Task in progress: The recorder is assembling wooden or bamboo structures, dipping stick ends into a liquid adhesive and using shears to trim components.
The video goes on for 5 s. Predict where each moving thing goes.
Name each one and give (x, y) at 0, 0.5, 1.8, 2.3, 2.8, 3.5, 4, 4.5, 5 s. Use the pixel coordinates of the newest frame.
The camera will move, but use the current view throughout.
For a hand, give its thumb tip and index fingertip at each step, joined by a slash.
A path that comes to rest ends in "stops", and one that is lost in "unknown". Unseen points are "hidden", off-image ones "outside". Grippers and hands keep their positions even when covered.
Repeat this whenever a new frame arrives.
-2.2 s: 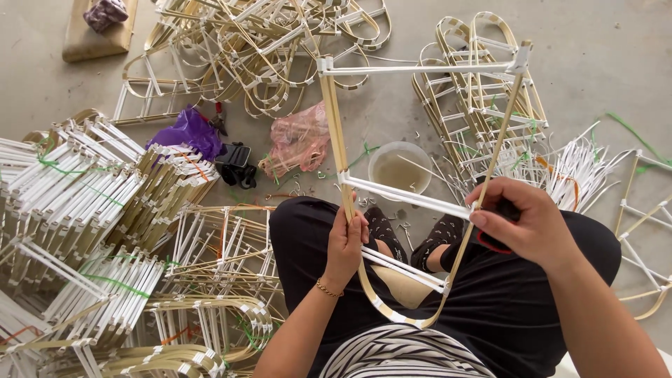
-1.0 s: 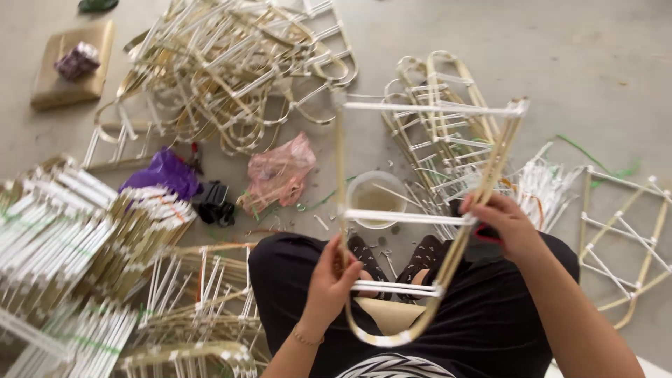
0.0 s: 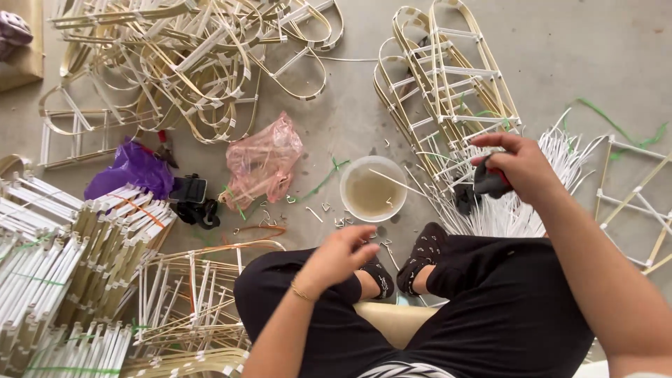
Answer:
U-shaped bamboo frame with white rungs: (472, 71) (465, 71) (471, 192) (456, 124) (493, 158) (316, 170) (325, 165) (398, 184) (473, 243)
black and red cloth: (491, 178) hidden hidden (413, 233) (425, 249) (420, 281) (422, 277) (456, 250) (454, 292)
left hand: (376, 250)/(373, 229) (381, 248)/(376, 227) (289, 207)/(296, 206) (332, 260)/(315, 252) (341, 281)/(324, 261) (325, 242)/(329, 226) (339, 251)/(342, 235) (352, 288)/(342, 264) (381, 339)/(363, 308)
right hand: (490, 161)/(477, 142) (434, 127)/(457, 115) (639, 185)/(636, 168) (392, 229)/(395, 204) (404, 234)/(399, 225) (395, 291)/(409, 278) (400, 292)/(408, 270) (441, 216)/(433, 201) (449, 234)/(429, 201)

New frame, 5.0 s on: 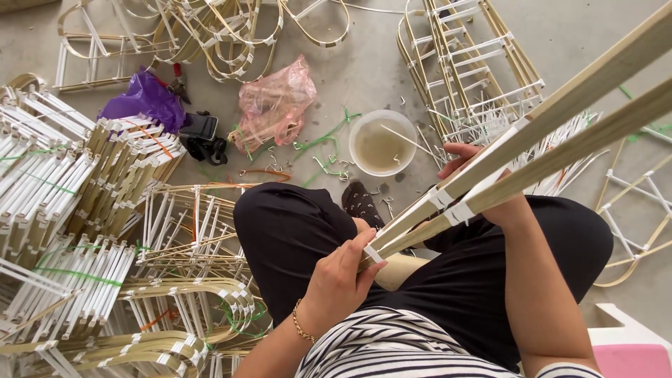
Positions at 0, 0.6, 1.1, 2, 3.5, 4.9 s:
U-shaped bamboo frame with white rungs: (488, 173) (388, 161) (412, 151) (432, 136) (442, 182) hidden
black and red cloth: (460, 227) (449, 279) (463, 290) (473, 265) (488, 220) (457, 145)
left hand: (382, 263)/(371, 230) (355, 224)/(359, 199) (367, 230)/(374, 208) (346, 215)/(379, 207) (377, 239)/(362, 198) (383, 186)/(377, 167)
right hand: (463, 179)/(448, 147) (416, 288)/(417, 273) (433, 281)/(432, 273) (456, 243)/(457, 235) (484, 182)/(468, 163) (457, 122)/(465, 117)

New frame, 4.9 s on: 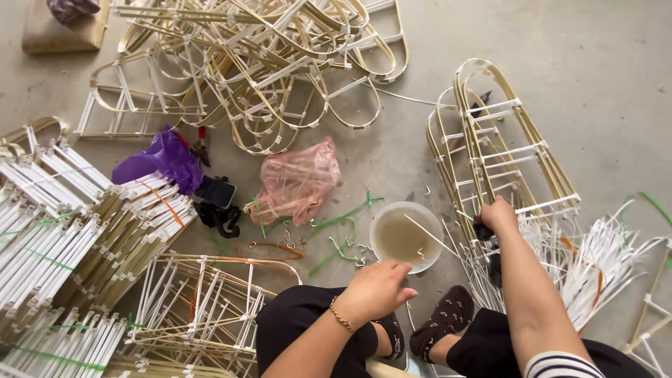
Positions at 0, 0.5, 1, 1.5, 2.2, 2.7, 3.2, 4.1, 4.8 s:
U-shaped bamboo frame with white rungs: (511, 147) (528, 181) (581, 289) (404, 237) (439, 248) (522, 248) (399, 226) (406, 218) (442, 210)
black and red cloth: (483, 228) hidden hidden hidden outside outside outside outside outside
left hand: (414, 297)/(408, 270) (403, 250)/(389, 205) (383, 276)/(388, 258) (371, 312)/(381, 298) (394, 315)/(399, 308) (394, 307)/(402, 300) (391, 295)/(392, 296) (381, 298)/(384, 295) (361, 319)/(387, 309)

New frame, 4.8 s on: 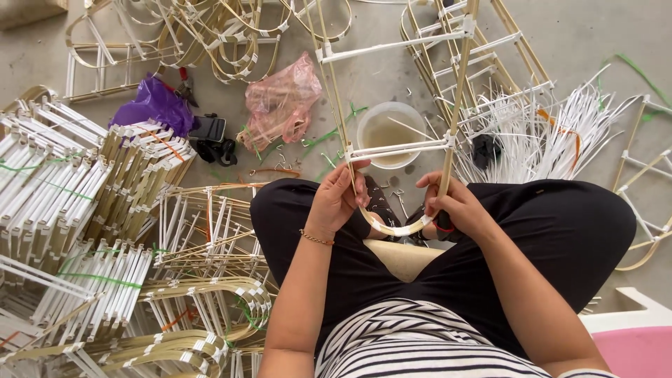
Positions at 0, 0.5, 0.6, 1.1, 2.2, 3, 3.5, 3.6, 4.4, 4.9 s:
U-shaped bamboo frame with white rungs: (397, 50) (398, 54) (398, 54) (395, 57) (478, 189) (481, 190) (456, 166) (439, 131) (356, 6) (361, 11)
black and red cloth: (444, 224) (441, 226) (440, 227) (434, 236) hidden hidden hidden (496, 211) (389, 132) (393, 133)
left hand: (345, 169)/(367, 160) (345, 170)/(361, 169) (344, 171)/(363, 166) (337, 169)/(356, 158) (378, 247)/(371, 248) (385, 242)/(377, 245) (344, 203)/(335, 186) (313, 167)/(303, 156) (262, 76)/(285, 82) (266, 68)/(290, 80)
right hand: (432, 201)/(421, 186) (429, 204)/(418, 189) (429, 204)/(418, 189) (421, 218)/(415, 200) (398, 259)/(402, 238) (402, 254)/(412, 243) (452, 209)/(460, 191) (459, 225)/(467, 194) (390, 137)/(393, 120) (378, 133)/(387, 122)

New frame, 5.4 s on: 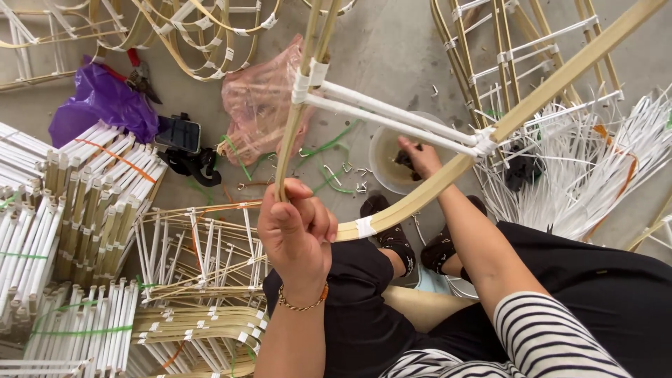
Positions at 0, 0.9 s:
U-shaped bamboo frame with white rungs: (430, 89) (440, 112)
left hand: (276, 215)/(306, 196) (281, 199)/(320, 190)
right hand: (398, 147)/(400, 147) (408, 136)/(408, 148)

